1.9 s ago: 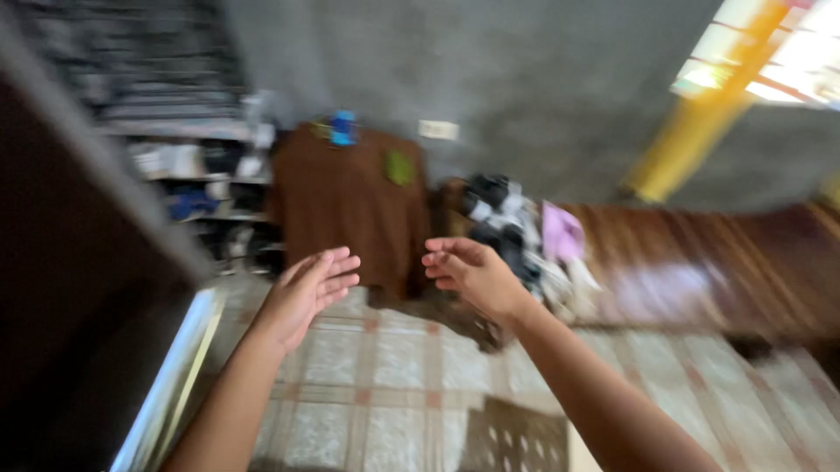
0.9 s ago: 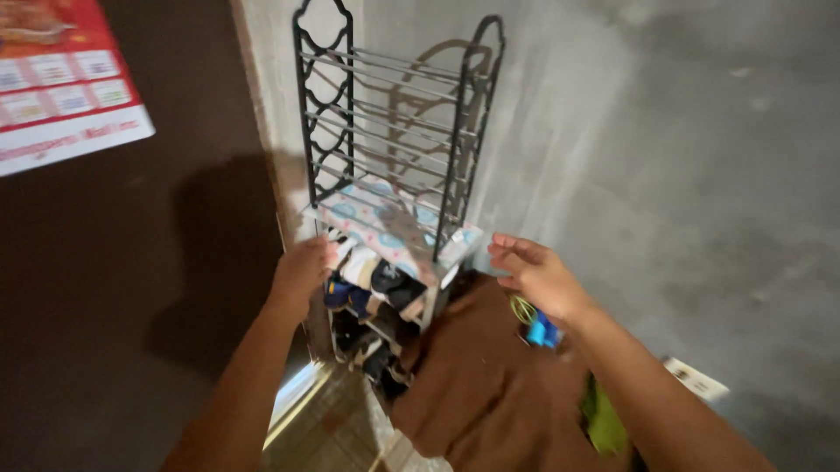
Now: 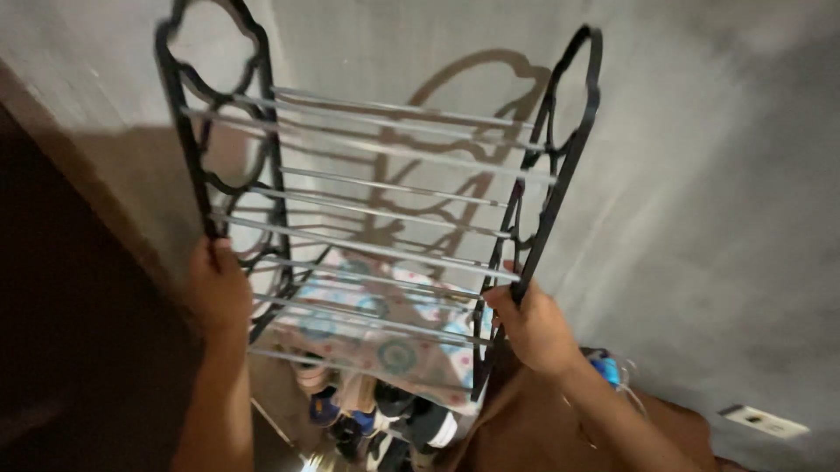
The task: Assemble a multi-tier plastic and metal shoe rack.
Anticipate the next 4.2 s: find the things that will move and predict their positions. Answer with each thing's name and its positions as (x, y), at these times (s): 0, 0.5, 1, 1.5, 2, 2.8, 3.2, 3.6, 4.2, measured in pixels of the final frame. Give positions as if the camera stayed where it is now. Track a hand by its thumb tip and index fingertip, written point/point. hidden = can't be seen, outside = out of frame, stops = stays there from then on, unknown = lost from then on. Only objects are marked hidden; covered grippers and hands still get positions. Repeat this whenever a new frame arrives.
black plastic and metal shoe rack: (378, 216) (599, 254) outside outside outside outside outside stops
silver metal rod: (367, 147) (683, 178) outside outside outside outside outside stops
left hand: (223, 241)/(227, 244) (429, 252)/(428, 236) (699, 320)/(704, 320) outside outside outside outside outside outside
right hand: (495, 293)/(505, 268) (759, 375)/(764, 407) outside outside outside outside outside outside (769, 464)/(744, 455)

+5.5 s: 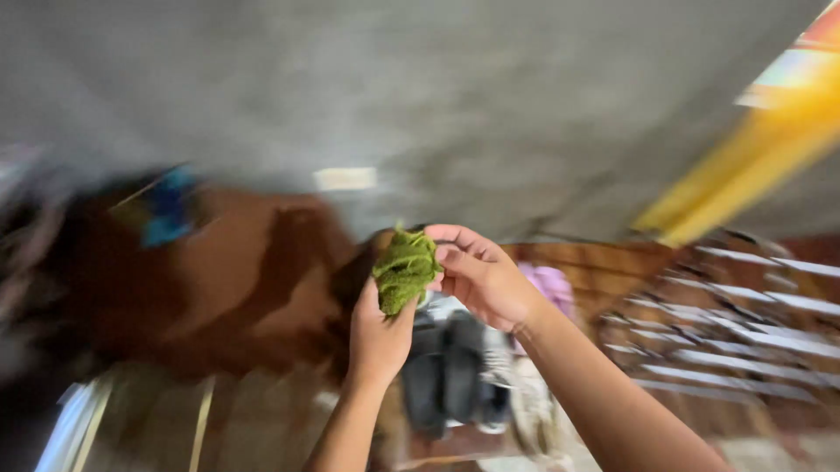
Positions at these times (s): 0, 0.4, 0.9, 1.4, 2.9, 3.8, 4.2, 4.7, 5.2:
green cloth: (404, 267) outside outside outside hidden hidden hidden (752, 371) (752, 371)
left hand: (419, 289)/(408, 264) outside outside outside outside outside outside outside outside
right hand: (444, 254)/(427, 239) outside outside outside outside outside outside outside outside

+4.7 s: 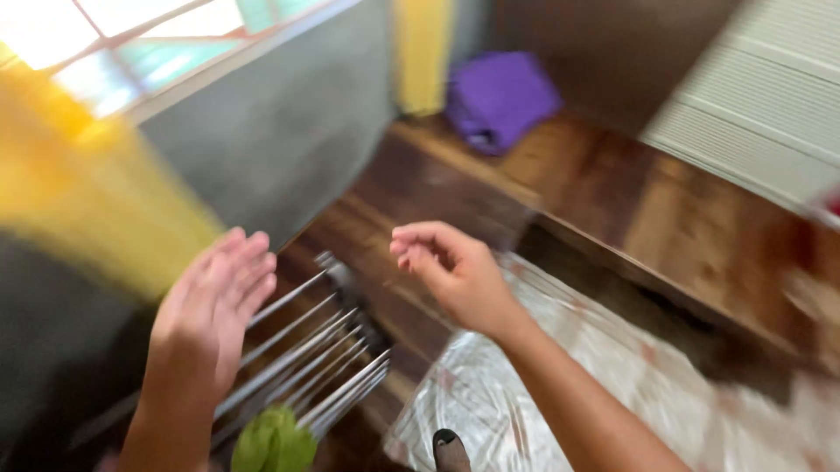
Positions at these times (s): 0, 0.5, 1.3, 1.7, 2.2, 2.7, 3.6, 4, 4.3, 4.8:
black plastic and metal shoe rack: (302, 361) (302, 361) (302, 361) (302, 361) (263, 308) (254, 314) (265, 293) (264, 298) (245, 323) (229, 327)
green cloth: (273, 443) (273, 443) (273, 443) (273, 443) (273, 443) outside outside stops
silver metal rod: (212, 471) (212, 471) (212, 471) (212, 471) outside outside outside outside (180, 469) (187, 449)
left hand: (216, 258)/(241, 235) outside outside outside outside outside outside outside outside outside/(208, 471)
right hand: (413, 255)/(399, 237) (174, 370)/(145, 352) outside outside (362, 353)/(355, 332) outside outside outside (279, 393)/(277, 383) (354, 363)/(350, 338)

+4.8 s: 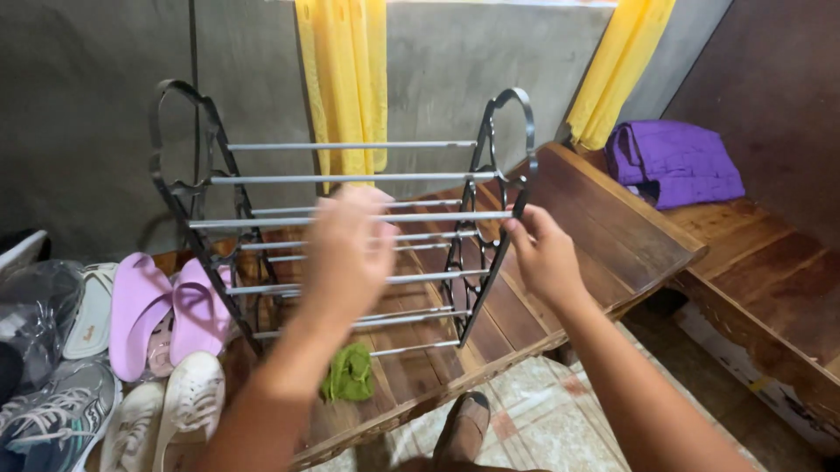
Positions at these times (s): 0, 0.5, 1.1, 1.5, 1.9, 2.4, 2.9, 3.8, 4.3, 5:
silver metal rod: (350, 219) (342, 222) (335, 224) (343, 219) (350, 211) (351, 215) (364, 216) (359, 222) (357, 217) (367, 202)
left hand: (390, 228)/(388, 204) (506, 221)/(503, 217) (506, 223)/(496, 228) (421, 212)/(433, 198) (209, 203)/(207, 211) (208, 244)/(204, 219) (221, 267)/(212, 246) (234, 284)/(203, 250) (229, 288)/(223, 275) (215, 215)/(196, 177)
right hand: (508, 220)/(511, 204) (509, 227)/(508, 215) (503, 230)/(504, 221) (512, 231)/(515, 201) (486, 209)/(502, 185) (487, 200)/(504, 185) (483, 234)/(502, 206) (376, 259)/(367, 222) (362, 224)/(357, 194) (520, 193)/(520, 176)

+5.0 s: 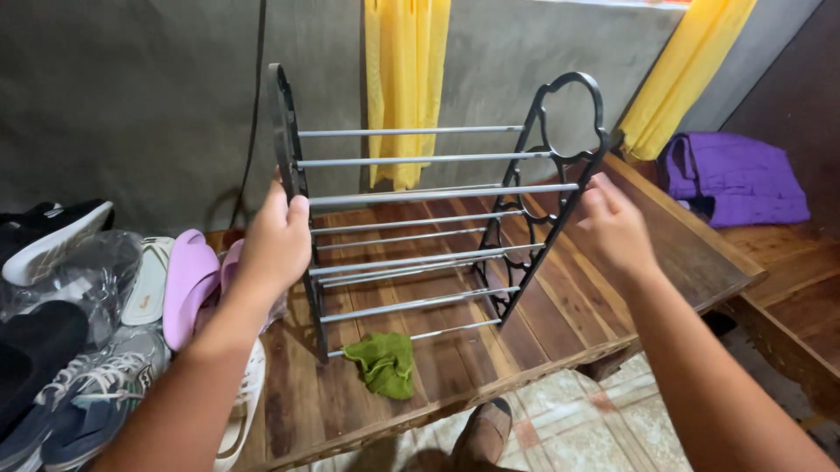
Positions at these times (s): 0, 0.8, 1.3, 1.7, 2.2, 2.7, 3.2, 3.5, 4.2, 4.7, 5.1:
black plastic and metal shoe rack: (427, 220) (432, 210) (163, 148) hidden hidden hidden hidden (221, 200) (419, 193) (405, 172) (406, 178)
silver metal rod: (441, 194) (439, 204) (163, 134) hidden hidden hidden hidden (206, 141) (419, 159) (405, 156) (412, 160)
left hand: (299, 198)/(283, 161) (269, 192)/(257, 188) outside unknown
right hand: (591, 194)/(590, 177) (601, 193)/(596, 192) (446, 97)/(436, 76) outside unknown

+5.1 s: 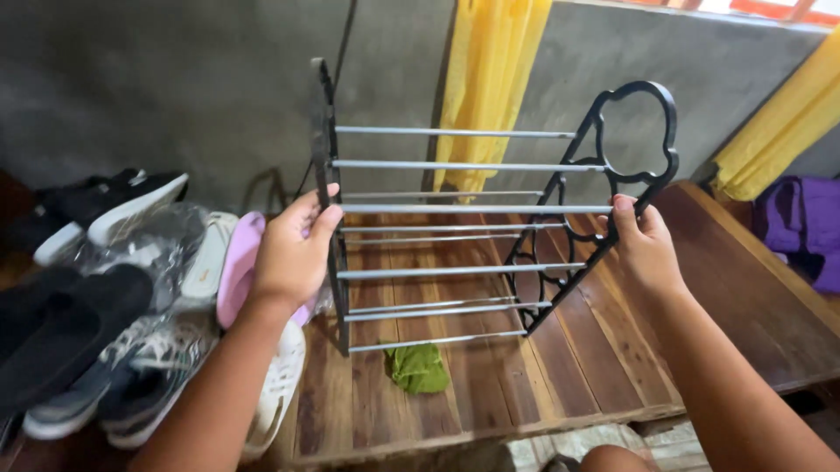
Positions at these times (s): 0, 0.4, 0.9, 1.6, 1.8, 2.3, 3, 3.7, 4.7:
black plastic and metal shoe rack: (466, 223) (470, 239) (458, 220) (451, 208) (457, 209) (439, 213) (442, 208) (483, 194) (479, 205)
silver metal rod: (475, 208) (484, 212) (483, 214) (467, 210) (471, 205) (454, 199) (427, 212) (414, 215) (397, 325)
left hand: (337, 211)/(334, 189) (321, 220)/(327, 208) (310, 197)/(323, 193) (315, 194)/(329, 183) (330, 205)/(301, 173) (568, 197)/(562, 177) (597, 201)/(583, 201) (421, 221)/(416, 226) (347, 301)/(352, 308)
right hand: (623, 204)/(612, 201) (603, 220)/(607, 193) (340, 232)/(330, 212) (366, 248)/(350, 219) (419, 236)/(407, 201) (614, 174)/(603, 161) (625, 188)/(612, 187) (636, 202)/(624, 196) (437, 338)/(431, 329)

